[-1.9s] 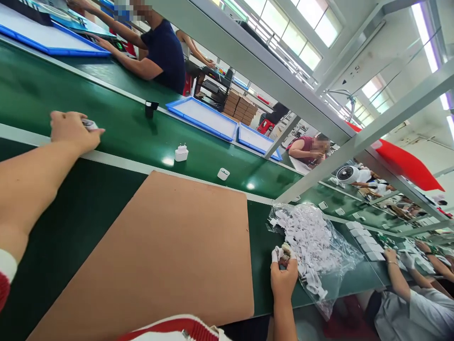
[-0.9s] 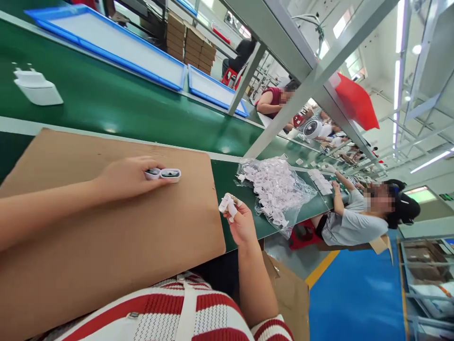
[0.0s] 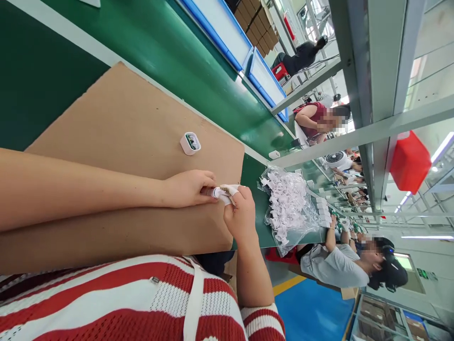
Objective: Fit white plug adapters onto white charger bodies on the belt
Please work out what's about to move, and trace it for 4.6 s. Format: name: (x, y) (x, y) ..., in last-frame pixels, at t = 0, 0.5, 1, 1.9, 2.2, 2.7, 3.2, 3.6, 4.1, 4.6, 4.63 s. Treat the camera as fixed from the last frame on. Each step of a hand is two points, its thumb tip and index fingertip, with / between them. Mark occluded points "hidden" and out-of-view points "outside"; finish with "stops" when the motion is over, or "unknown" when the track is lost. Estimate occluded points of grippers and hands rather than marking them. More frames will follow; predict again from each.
white charger body: (215, 193) (214, 192) (214, 192) (214, 192) (213, 192) (216, 192) (250, 147) (218, 96) (196, 82) stops
white charger body: (275, 154) (275, 154) (275, 154) (275, 154) (275, 154) (275, 154) (275, 154) (275, 154) (253, 135) (229, 186) (229, 186)
white two-pin plug adapter: (222, 193) (221, 191) (221, 191) (221, 190) (219, 190) (222, 191) (256, 141) (221, 89) (200, 71) stops
white two-pin plug adapter: hidden hidden hidden hidden hidden hidden hidden (270, 189) (267, 188) (237, 188) (236, 188)
left hand: (218, 199)/(212, 199) (217, 198)/(211, 199) (215, 197)/(209, 200) (214, 198)/(207, 200) (213, 197)/(207, 199) (217, 198)/(207, 199) (237, 149)/(230, 138) (218, 100)/(205, 74) (241, 133)/(241, 128) (229, 190)/(221, 187) (229, 190)/(221, 187)
right hand: (232, 201)/(220, 189) (229, 200)/(219, 195) (226, 198)/(219, 203) (233, 200)/(220, 189) (230, 201)/(221, 201) (225, 199)/(219, 187) (262, 188)/(260, 180) (261, 189)/(264, 182) (260, 188)/(260, 179) (238, 189)/(235, 179) (237, 190)/(234, 178)

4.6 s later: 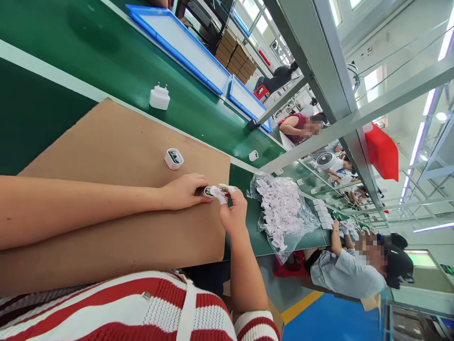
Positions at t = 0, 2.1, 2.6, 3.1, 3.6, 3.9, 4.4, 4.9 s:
white charger body: (210, 191) (161, 99) stops
white charger body: (253, 155) (253, 155) (245, 180) (236, 206) (215, 199) (210, 195) (196, 190) (208, 195)
white two-pin plug adapter: (219, 193) hidden hidden hidden (163, 90) stops
white two-pin plug adapter: hidden hidden (255, 201) (264, 202) (237, 200) (221, 192) (196, 184) (213, 195)
right hand: (223, 197)/(219, 186) (257, 194)/(253, 190) (235, 194)/(238, 187) (245, 187)/(243, 185) (228, 194)/(229, 186) (223, 200)/(224, 193) (221, 203)/(211, 200) (216, 198)/(217, 183)

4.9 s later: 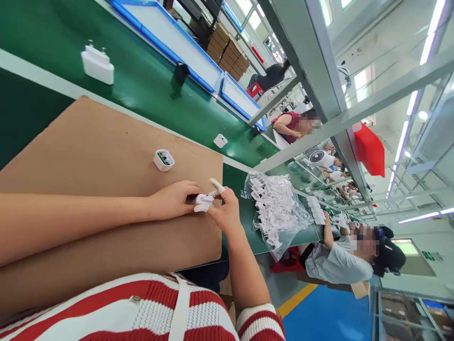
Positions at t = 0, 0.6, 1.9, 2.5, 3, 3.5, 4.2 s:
white charger body: (199, 201) (183, 117) (62, 54) stops
white charger body: (221, 140) (221, 140) (204, 193) (197, 189) (193, 187) stops
white two-pin plug adapter: (205, 200) (187, 112) (59, 40) (59, 40) (59, 40) (59, 40) hidden
white two-pin plug adapter: hidden (252, 197) (225, 193) (209, 186) (199, 186) (196, 185) (197, 183)
left hand: (206, 208)/(198, 207) (186, 123)/(180, 112) (207, 199)/(203, 195) (204, 199)/(203, 196) (204, 199)/(196, 199) stops
right hand: (209, 200)/(211, 185) (248, 194)/(249, 195) (224, 194)/(224, 189) (214, 191)/(216, 182) (216, 197)/(206, 191) (216, 197)/(207, 196) (215, 197)/(208, 197)

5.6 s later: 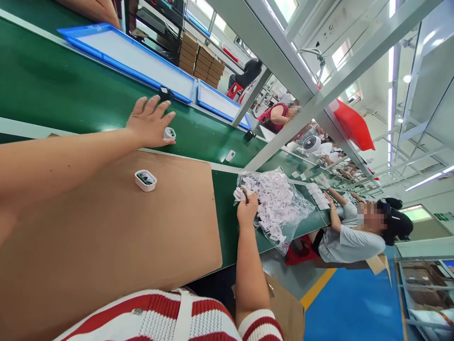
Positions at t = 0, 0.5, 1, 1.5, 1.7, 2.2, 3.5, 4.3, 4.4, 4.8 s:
white charger body: (170, 134) (205, 179) (181, 208) (159, 204) (157, 203) (146, 203) hidden outside stops
white charger body: (231, 155) (231, 155) (231, 155) (231, 155) (231, 155) (231, 155) (231, 155) (196, 193) (193, 206) (186, 206)
white two-pin plug adapter: (239, 194) (241, 196) (172, 214) (110, 202) (119, 199) (105, 196) hidden outside stops
white two-pin plug adapter: hidden hidden hidden hidden hidden hidden (223, 201) (217, 198) (211, 198) (188, 206)
left hand: (174, 139)/(168, 116) (196, 180)/(209, 175) (194, 213)/(196, 203) (191, 211)/(195, 208) (192, 211)/(192, 210) (191, 211)/(189, 213) unknown
right hand: (243, 196)/(240, 189) (237, 193)/(240, 190) (213, 208)/(216, 195) (193, 209)/(200, 195) (200, 203)/(208, 200) (194, 204)/(192, 200) (218, 200)/(227, 190) (216, 196)/(221, 187) (213, 196)/(219, 188) (204, 208)/(193, 198)

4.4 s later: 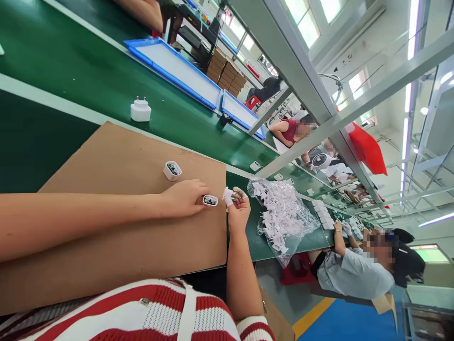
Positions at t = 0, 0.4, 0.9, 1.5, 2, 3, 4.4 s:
white charger body: (172, 170) (172, 170) (172, 170) (172, 170) (172, 170) (202, 196) (196, 194)
white charger body: (210, 200) (208, 200) (206, 201) (209, 159) (174, 128) (138, 112) (138, 112)
white two-pin plug adapter: (228, 195) (208, 197) (209, 198) (215, 155) (177, 123) (139, 103) (139, 103)
left hand: (209, 203)/(204, 202) (211, 206)/(202, 205) (211, 207)/(200, 207) (213, 165)/(207, 158) (179, 135)/(171, 111) (203, 200)/(203, 198) (203, 200)/(193, 202)
right hand: (228, 194)/(232, 188) (218, 204)/(210, 193) (219, 206)/(207, 200) (258, 200)/(257, 194) (258, 199)/(258, 199) (212, 196)/(212, 192) (212, 200)/(203, 197)

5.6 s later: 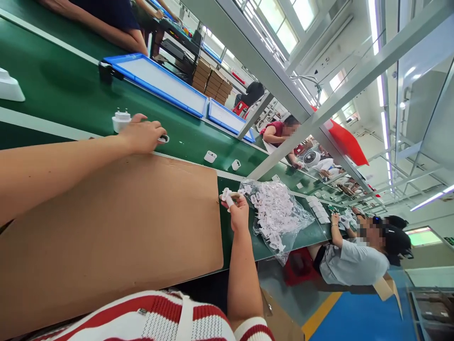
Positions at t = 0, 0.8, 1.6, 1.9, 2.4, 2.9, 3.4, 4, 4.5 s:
white charger body: (163, 138) (191, 197) (188, 205) (186, 204) (186, 203) (185, 203) (134, 164) (53, 101) (53, 101)
white charger body: (210, 157) (210, 157) (210, 157) (210, 157) (210, 157) (210, 157) (210, 157) (145, 134) (178, 196)
white two-pin plug adapter: (226, 195) (191, 193) (191, 200) (187, 201) (189, 200) (190, 201) (135, 157) (49, 89) (49, 89)
white two-pin plug adapter: hidden hidden hidden hidden hidden hidden (240, 191) (225, 193) (190, 195)
left hand: (164, 139)/(166, 139) (192, 201)/(187, 200) (189, 213)/(190, 204) (191, 210)/(182, 209) (190, 210)/(181, 208) (193, 210)/(185, 209) unknown
right hand: (226, 195)/(231, 193) (202, 197)/(191, 187) (200, 203)/(193, 195) (197, 207)/(187, 197) (200, 210)/(186, 199) (196, 206)/(191, 193) (240, 191)/(244, 189) (227, 196)/(230, 187) (197, 199)/(190, 191)

